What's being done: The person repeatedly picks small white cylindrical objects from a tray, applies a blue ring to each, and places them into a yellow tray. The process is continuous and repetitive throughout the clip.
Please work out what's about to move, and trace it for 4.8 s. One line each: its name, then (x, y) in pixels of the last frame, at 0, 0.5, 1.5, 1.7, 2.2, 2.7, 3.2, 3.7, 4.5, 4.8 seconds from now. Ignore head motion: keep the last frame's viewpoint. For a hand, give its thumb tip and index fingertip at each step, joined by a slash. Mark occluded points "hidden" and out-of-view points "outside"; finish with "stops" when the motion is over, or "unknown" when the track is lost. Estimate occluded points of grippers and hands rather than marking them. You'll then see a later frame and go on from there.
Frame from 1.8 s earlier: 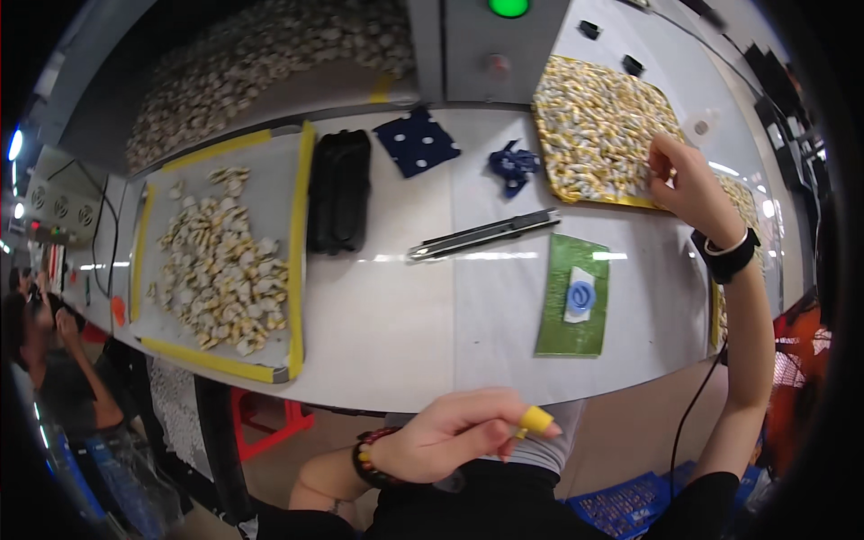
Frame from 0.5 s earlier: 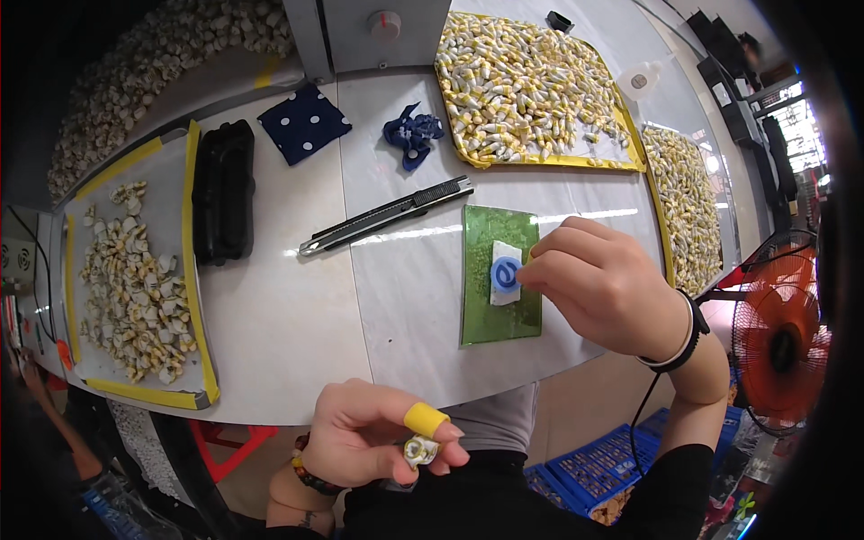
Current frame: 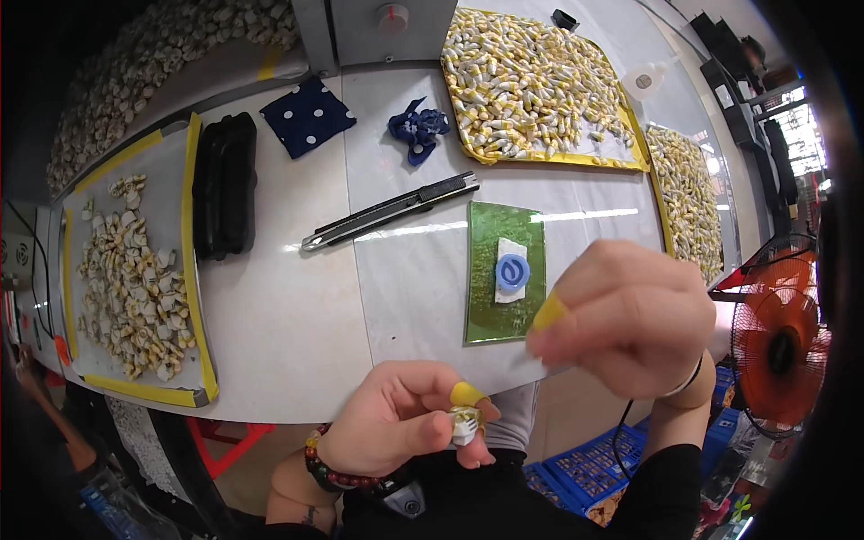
white and gold figurine torso: (463, 425) (470, 443) (490, 439) (490, 422) (441, 439) (442, 437) (450, 449) (421, 455) (465, 442) (477, 447)
small white and yellow figurine limb: hidden hidden (504, 428) (510, 432) (466, 454) (466, 449) (475, 464) (447, 471) (495, 455) (505, 459)
small white and yellow figurine limb: hidden hidden hidden hidden hidden hidden hidden (516, 273) (501, 430) (499, 433)
left hand: (426, 422)/(481, 407) (441, 420)/(489, 429) (453, 425)/(499, 442) (480, 449)/(496, 393) (457, 472)/(452, 408) (455, 475)/(446, 405) (454, 485)/(446, 414) (419, 495)/(428, 422) (476, 460)/(465, 415) (489, 463)/(482, 424)
right hand: (541, 338)/(536, 337) (509, 424)/(490, 417) (512, 412)/(517, 414) (535, 426)/(530, 422) (724, 309)/(731, 289) (689, 218)/(690, 206) (589, 291)/(573, 263) (544, 282)/(532, 274) (516, 418)/(524, 414) (505, 427)/(525, 426)

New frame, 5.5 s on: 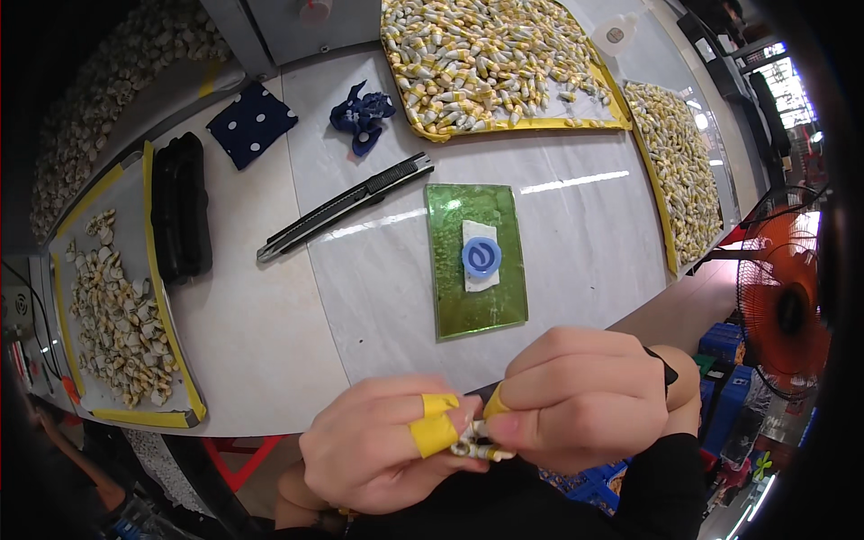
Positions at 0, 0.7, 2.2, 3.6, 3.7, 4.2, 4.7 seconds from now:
white and gold figurine torso: (466, 443) (470, 446) (466, 461) (134, 209) stops
white and gold figurine torso: hidden hidden hidden (76, 326) outside (395, 408) (399, 436)
small white and yellow figurine limb: (497, 454) (485, 466) (483, 470) hidden hidden hidden hidden
small white and yellow figurine limb: (482, 429) (466, 451) hidden hidden hidden hidden hidden
left hand: (491, 446)/(468, 411) (470, 467)/(475, 432) (458, 472)/(455, 440) (85, 339)/(65, 280) outside (365, 426)/(408, 400) (387, 461)/(405, 400)
right hand: (489, 422)/(504, 417) (488, 465)/(481, 448) (494, 474)/(491, 456) (646, 172)/(646, 152) (591, 105)/(586, 91) (569, 116)/(567, 105) (531, 255)/(512, 241)

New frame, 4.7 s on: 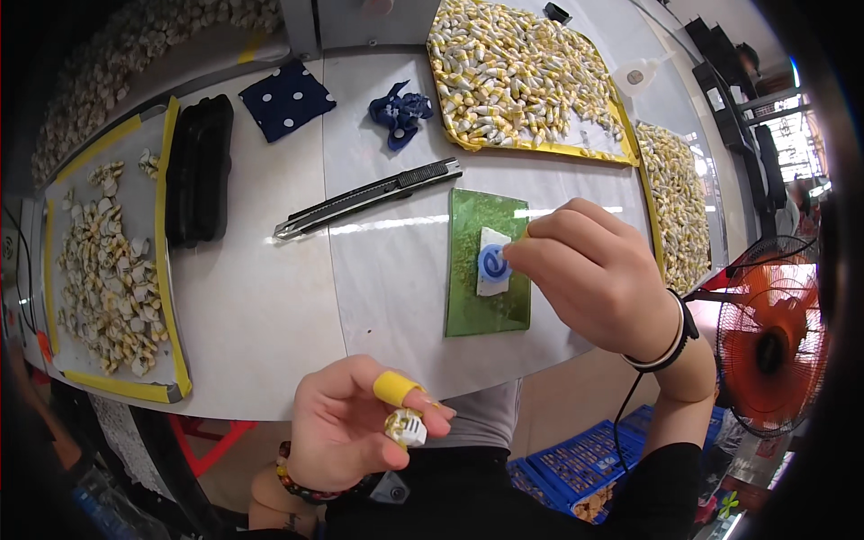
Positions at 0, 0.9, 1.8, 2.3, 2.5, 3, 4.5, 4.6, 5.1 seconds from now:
white and gold figurine torso: (405, 428) (459, 437) (478, 451) (480, 449) (474, 456) (442, 433) stops
small white and yellow figurine limb: (502, 254) (477, 425) (497, 451) (505, 461) (498, 471) (464, 445) (474, 454) stops
small white and yellow figurine limb: hidden hidden hidden hidden hidden hidden (507, 265) (504, 266) (499, 326)
left hand: (397, 451)/(409, 394) (423, 427)/(466, 430) (457, 446)/(491, 436) (484, 485)/(475, 422) (484, 490)/(473, 430) (459, 477)/(450, 399) (458, 482)/(451, 413) (463, 482)/(450, 411) (460, 463)/(452, 410)
right hand: (538, 269)/(524, 253) (511, 403)/(497, 412) (517, 435)/(494, 426) (539, 443)/(527, 451) (529, 442)/(522, 466) (723, 187)/(726, 167) (539, 275)/(529, 262) (542, 275)/(525, 264) (521, 334)/(532, 329)

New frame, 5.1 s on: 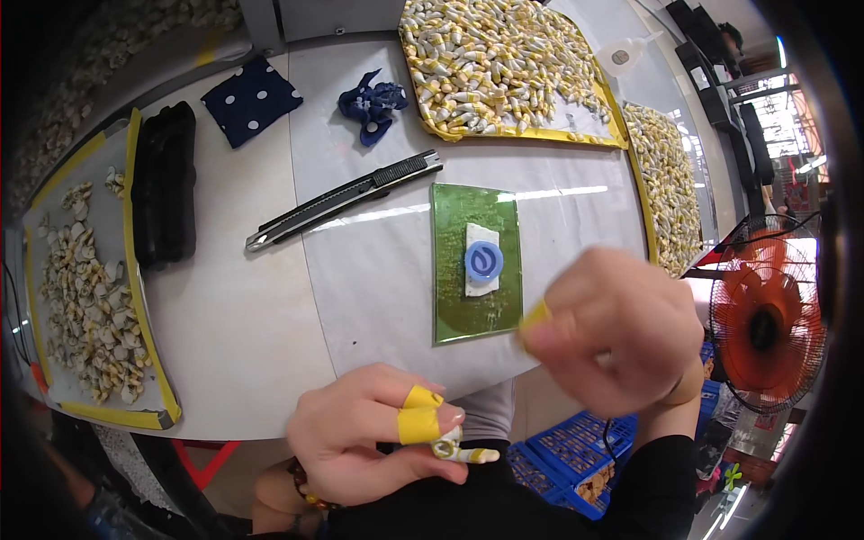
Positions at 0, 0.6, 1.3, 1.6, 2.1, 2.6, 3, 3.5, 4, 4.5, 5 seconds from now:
white and gold figurine torso: (447, 444) (467, 453) (475, 463) (478, 464) (480, 457) (470, 441) (471, 453) hidden hidden hidden hidden
small white and yellow figurine limb: (481, 456) (499, 462) (502, 472) (504, 474) (509, 466) (483, 465) (484, 473) hidden hidden hidden hidden
small white and yellow figurine limb: (496, 328) (485, 439) (489, 441) (491, 442) (498, 441) (462, 455) (467, 456) hidden hidden hidden hidden
left hand: (463, 469)/(452, 419) (482, 469)/(471, 423) (492, 478)/(470, 449) (494, 485)/(467, 456) (496, 467)/(486, 432) (470, 467)/(478, 410) (464, 477)/(474, 443) (69, 350)/(53, 321) (90, 109)/(94, 89) (89, 104)/(88, 86) (360, 526)/(366, 516)
right hand: (520, 338)/(533, 335) (487, 423)/(515, 426) (492, 439)/(522, 441) (497, 441)/(522, 442) (499, 429)/(524, 429) (509, 459)/(516, 435) (484, 470)/(482, 452) (559, 423)/(561, 394) (595, 392)/(604, 379) (609, 159)/(606, 143) (560, 119)/(561, 111)

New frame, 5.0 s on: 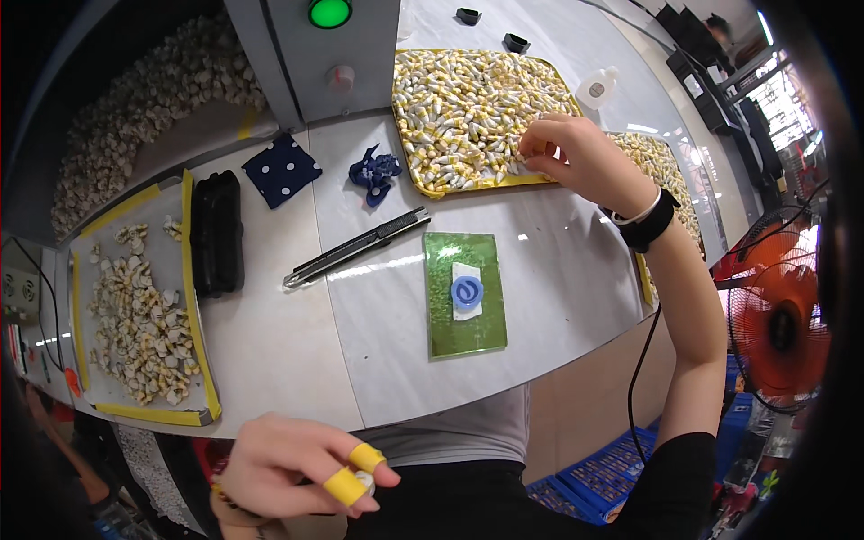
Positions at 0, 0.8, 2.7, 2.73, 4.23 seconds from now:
white and gold figurine torso: (362, 483) (401, 448) (442, 441) (443, 441) (425, 435)
small white and yellow figurine limb: hidden (532, 208) hidden hidden (448, 440)
left hand: (356, 507)/(359, 492) (379, 473)/(418, 424) (414, 423)/(460, 431) (417, 425)/(461, 429) (431, 459)/(424, 412)
right hand: (535, 160)/(534, 153) (548, 201)/(531, 196) (455, 412)/(441, 407) (457, 412)/(442, 407) (661, 188)/(662, 178)

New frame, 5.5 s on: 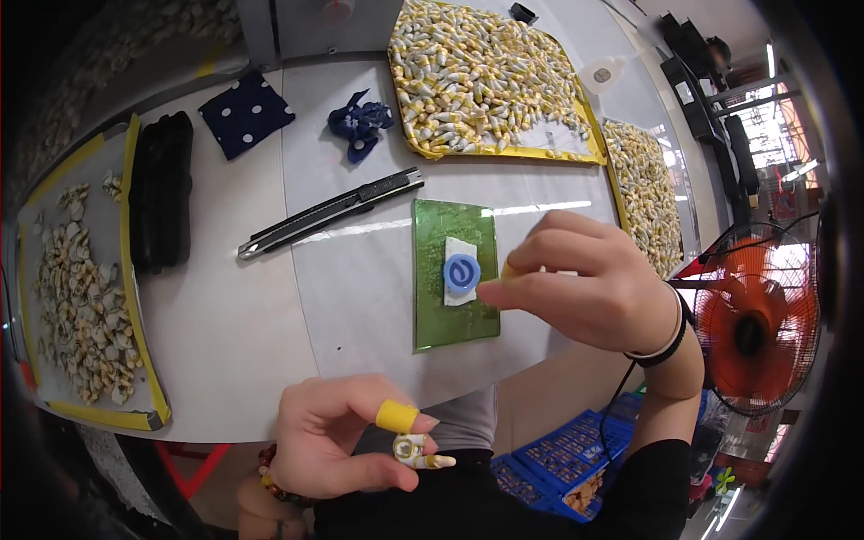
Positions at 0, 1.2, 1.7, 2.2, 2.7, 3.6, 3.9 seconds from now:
white and gold figurine torso: (408, 450) (433, 455) (446, 453) (454, 464) (446, 443) (456, 454) (462, 451)
small white and yellow figurine limb: (439, 462) (467, 465) (473, 462) (479, 471) (465, 467) (469, 471) (475, 467)
left hand: (413, 497)/(410, 423) (456, 488)/(436, 433) (462, 469)/(446, 433) (470, 477)/(456, 445) (461, 452)/(435, 418) (456, 471)/(446, 445) (461, 469)/(452, 440)
right hand: (524, 298)/(498, 286) (487, 417)/(481, 416) (467, 439)/(471, 425) (473, 447)/(488, 436) (477, 445)/(484, 441) (471, 462)/(470, 444) (477, 461)/(476, 442)

